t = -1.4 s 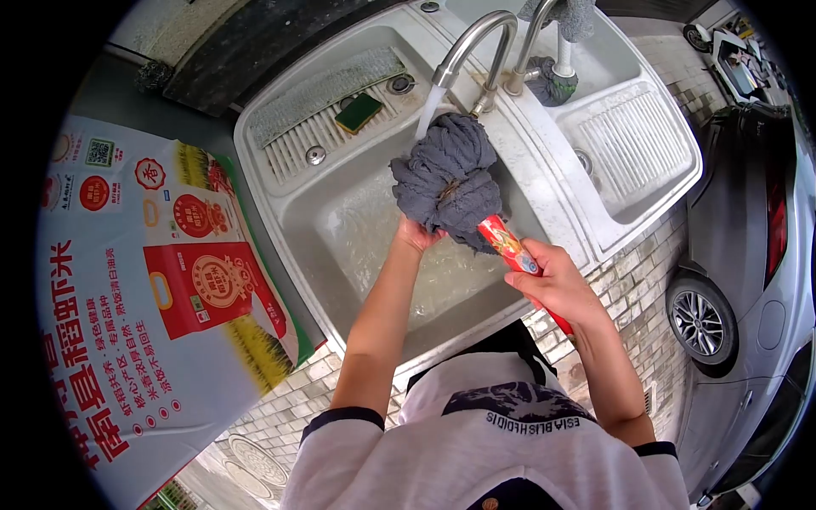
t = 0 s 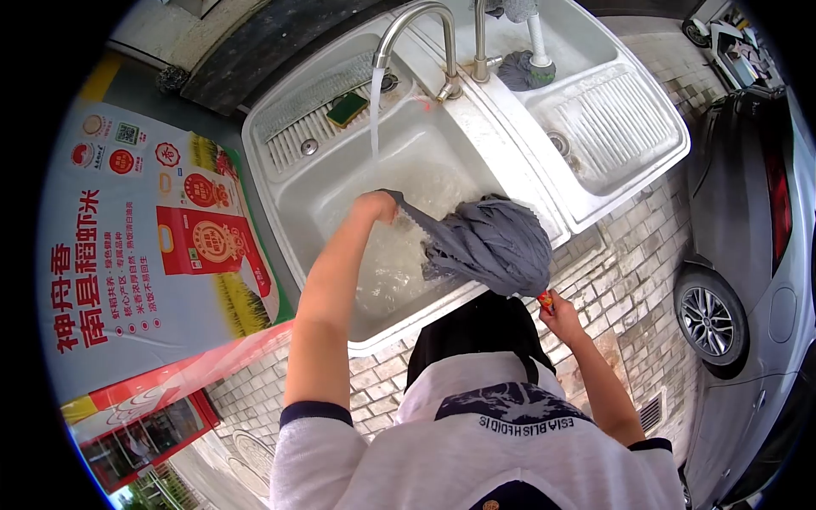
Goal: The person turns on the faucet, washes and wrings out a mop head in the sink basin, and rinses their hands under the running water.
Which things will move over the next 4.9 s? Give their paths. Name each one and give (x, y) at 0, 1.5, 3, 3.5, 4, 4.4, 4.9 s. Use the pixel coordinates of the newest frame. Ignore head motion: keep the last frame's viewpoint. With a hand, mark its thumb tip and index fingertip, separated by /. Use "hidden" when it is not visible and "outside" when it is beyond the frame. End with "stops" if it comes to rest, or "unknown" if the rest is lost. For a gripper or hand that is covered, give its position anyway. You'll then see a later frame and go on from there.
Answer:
gray string mop with red handle: (495, 245) (449, 200) stops
left hand: (389, 227)/(399, 214) (372, 140)/(383, 139) (390, 134)/(387, 128) (383, 155)/(379, 154) (371, 152)/(385, 149) (415, 107)/(420, 113) (404, 102)/(422, 99)
right hand: (542, 310)/(547, 299) (370, 155)/(382, 131) (367, 140)/(363, 147) (360, 141)/(363, 136) (369, 156)/(367, 149) (356, 119)/(350, 116) (396, 98)/(377, 95)

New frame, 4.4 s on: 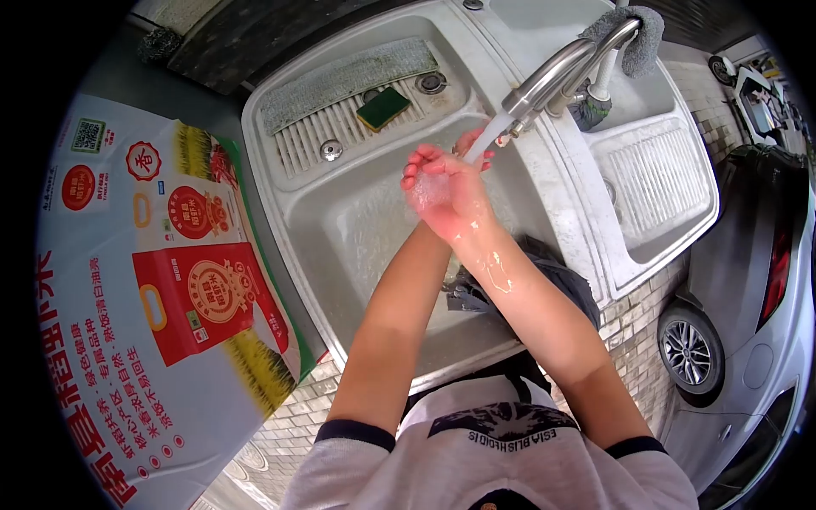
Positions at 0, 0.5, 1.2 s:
left hand: (485, 137)/(485, 141) (482, 132)/(500, 131) (513, 142)/(506, 142)
right hand: (434, 156)/(423, 148) (484, 135)/(460, 123) (459, 153)/(442, 140)

